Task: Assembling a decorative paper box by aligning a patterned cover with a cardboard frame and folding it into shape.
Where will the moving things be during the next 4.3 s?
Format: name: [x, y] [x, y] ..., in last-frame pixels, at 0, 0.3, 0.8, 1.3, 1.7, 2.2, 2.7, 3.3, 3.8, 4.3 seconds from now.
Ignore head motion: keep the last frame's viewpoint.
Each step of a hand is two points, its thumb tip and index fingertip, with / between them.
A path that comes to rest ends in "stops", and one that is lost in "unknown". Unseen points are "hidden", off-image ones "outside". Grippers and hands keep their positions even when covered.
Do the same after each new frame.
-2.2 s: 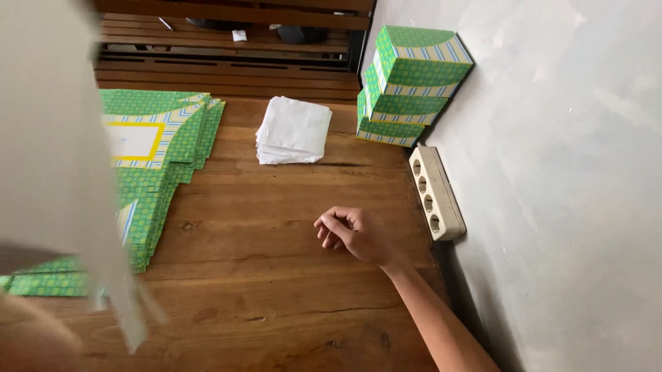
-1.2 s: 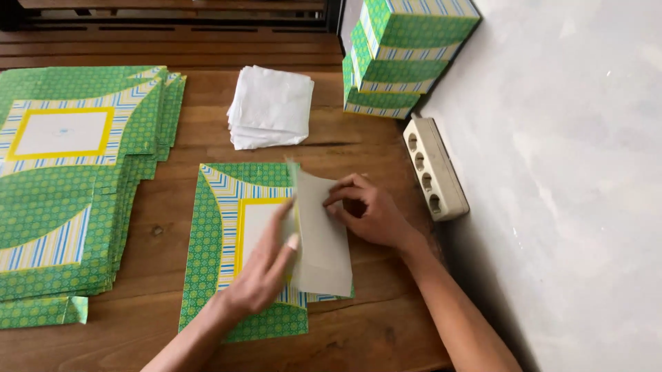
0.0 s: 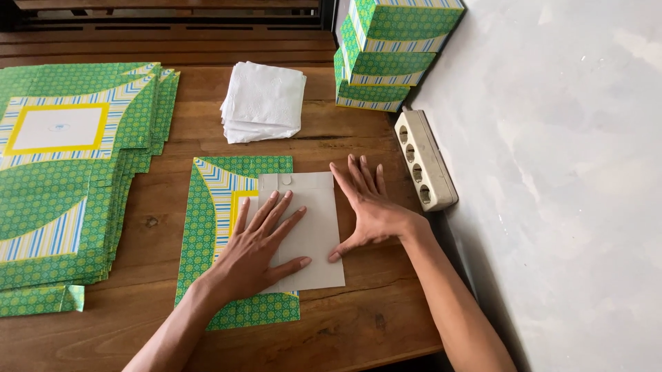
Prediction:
left hand: [309, 264]/[307, 210] [309, 264]/[306, 211] [309, 263]/[306, 211] [309, 263]/[306, 210] [308, 265]/[306, 211] [308, 265]/[307, 212] [310, 264]/[306, 210] [309, 268]/[304, 212] [298, 248]/[255, 192] [290, 241]/[277, 180]
right hand: [326, 267]/[330, 163] [324, 235]/[332, 165] [328, 194]/[333, 164] [324, 260]/[329, 167] [324, 244]/[334, 168] [328, 196]/[337, 165] [323, 268]/[328, 169] [325, 220]/[337, 163] [324, 246]/[332, 166] [345, 182]/[336, 155]

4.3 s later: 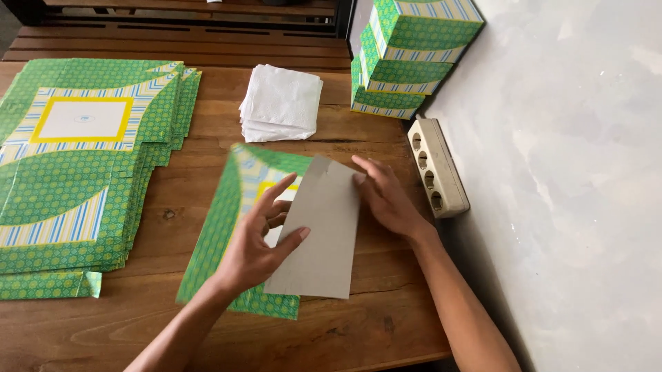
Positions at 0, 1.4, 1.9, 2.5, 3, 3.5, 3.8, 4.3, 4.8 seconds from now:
green patterned cardboard box with grey inside: [279, 229] [288, 225] [301, 179] [298, 233] [295, 228] [291, 226] [290, 226] [293, 226] [282, 227]
left hand: [305, 238]/[295, 178] [194, 234]/[198, 200] [201, 193]/[201, 162] [228, 217]/[199, 169] [339, 310]/[348, 247] [338, 309]/[347, 245] [348, 279]/[335, 228] [361, 243]/[367, 241] [350, 246]/[364, 235]
right hand: [359, 185]/[351, 158] [366, 222]/[334, 207] [407, 160]/[404, 147] [379, 214]/[403, 220] [412, 210]/[373, 209] [373, 247]/[380, 239] [368, 254]/[365, 246] [397, 292]/[398, 258] [373, 274]/[369, 267]

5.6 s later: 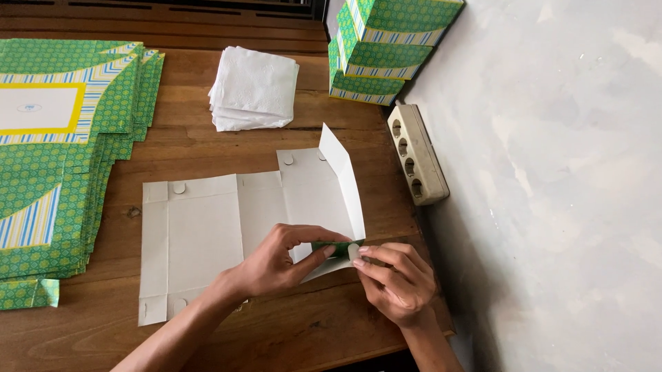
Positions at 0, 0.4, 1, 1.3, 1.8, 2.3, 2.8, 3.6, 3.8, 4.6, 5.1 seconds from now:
green patterned cardboard box with grey inside: [261, 227] [261, 227] [258, 226] [255, 223] [261, 216] [260, 216] [256, 216] [262, 225] [261, 225] [257, 236] [280, 249]
left hand: [333, 249]/[351, 244] [331, 253]/[351, 242] [343, 284]/[350, 255] [339, 279]/[351, 263] [341, 286]/[355, 273] [338, 282]/[350, 272] [341, 280]/[343, 276] [341, 275]/[341, 274] [343, 276]/[339, 274] [334, 297]/[350, 294] [287, 299]/[295, 262]
right hand: [355, 255]/[357, 261] [355, 255]/[356, 261] [359, 253]/[356, 259] [353, 260]/[358, 255] [349, 272]/[356, 268] [351, 272]/[357, 272] [351, 271]/[357, 276] [358, 270]/[362, 276] [359, 268]/[365, 278] [365, 203]/[346, 189] [340, 318]/[346, 313]

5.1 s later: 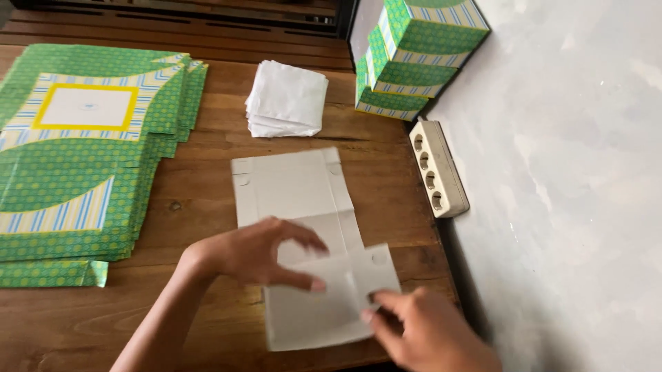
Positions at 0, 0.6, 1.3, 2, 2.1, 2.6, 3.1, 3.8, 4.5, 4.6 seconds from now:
green patterned cardboard box with grey inside: [308, 248] [295, 257] [325, 221] [300, 208] [298, 201] [300, 193] [302, 188] [308, 186] [313, 184] [313, 183]
left hand: [318, 292]/[322, 261] [300, 204]/[311, 202] [283, 238]/[291, 213] [249, 259]/[243, 257] [250, 249]/[242, 245] [244, 221]/[244, 211] [265, 233]/[261, 227] [270, 243]/[275, 240] [287, 264]/[274, 242] [282, 258]/[275, 241]
right hand: [363, 316]/[368, 313] [313, 237]/[300, 214] [329, 227]/[348, 198] [296, 248]/[283, 231] [305, 236]/[288, 223] [287, 264]/[266, 261] [287, 250]/[280, 248] [288, 246]/[282, 247] [292, 243]/[291, 241] [291, 245]/[292, 235]

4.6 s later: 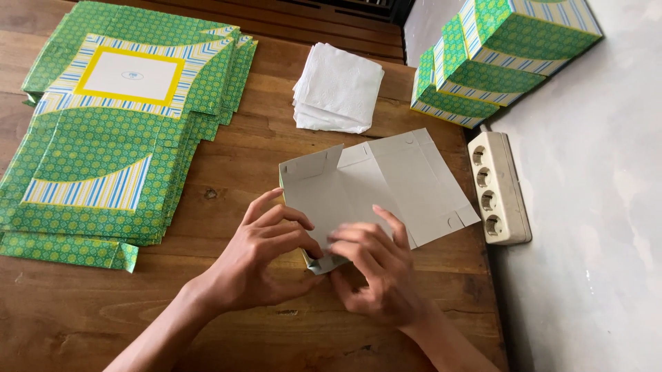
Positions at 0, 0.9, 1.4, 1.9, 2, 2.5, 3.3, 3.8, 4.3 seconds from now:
green patterned cardboard box with grey inside: [366, 198] [368, 203] [362, 206] [339, 202] [343, 201] [357, 208] [346, 211] [342, 206] [337, 208]
left hand: [321, 277]/[317, 259] [323, 277]/[318, 276] [297, 262]/[306, 251] [286, 243]/[288, 233] [302, 252]/[302, 243] [322, 282]/[326, 288] [330, 271]/[324, 276] [329, 264]/[326, 264] [319, 261]/[327, 269]
right hand: [333, 264]/[336, 254] [327, 275]/[332, 269] [345, 282]/[335, 240] [362, 253]/[354, 248] [363, 250]/[358, 245] [361, 258]/[361, 255] [339, 271]/[340, 262] [362, 256]/[347, 239] [349, 262]/[345, 256]

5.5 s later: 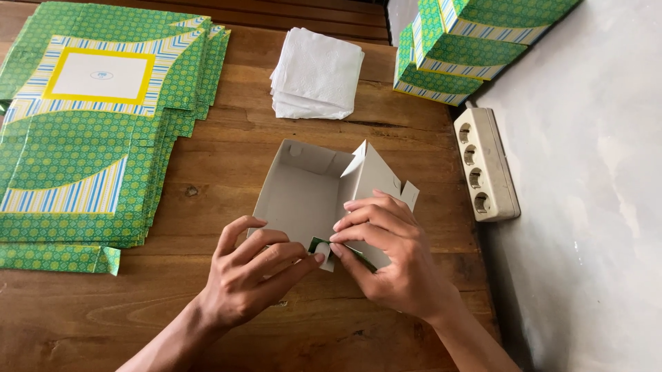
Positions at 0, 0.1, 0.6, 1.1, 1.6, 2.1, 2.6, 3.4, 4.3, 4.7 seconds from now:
green patterned cardboard box with grey inside: [333, 205] [333, 206] [335, 212] [334, 209] [334, 208] [333, 210] [333, 211] [331, 211] [330, 212] [324, 244]
left hand: [306, 253]/[317, 257] [305, 255]/[317, 257] [309, 256]/[319, 260] [313, 253]/[319, 262] [316, 261]/[315, 253] [307, 260]/[305, 256] [300, 265]/[308, 260] [309, 263]/[306, 263] [301, 268]/[303, 264] [280, 267]/[280, 258]
right hand: [332, 246]/[336, 245] [333, 250]/[334, 248] [335, 250]/[334, 252] [332, 251]/[333, 253] [330, 256]/[325, 250] [324, 260]/[326, 259] [315, 277]/[325, 264] [320, 267]/[322, 263] [316, 276]/[319, 263] [363, 202]/[366, 194]

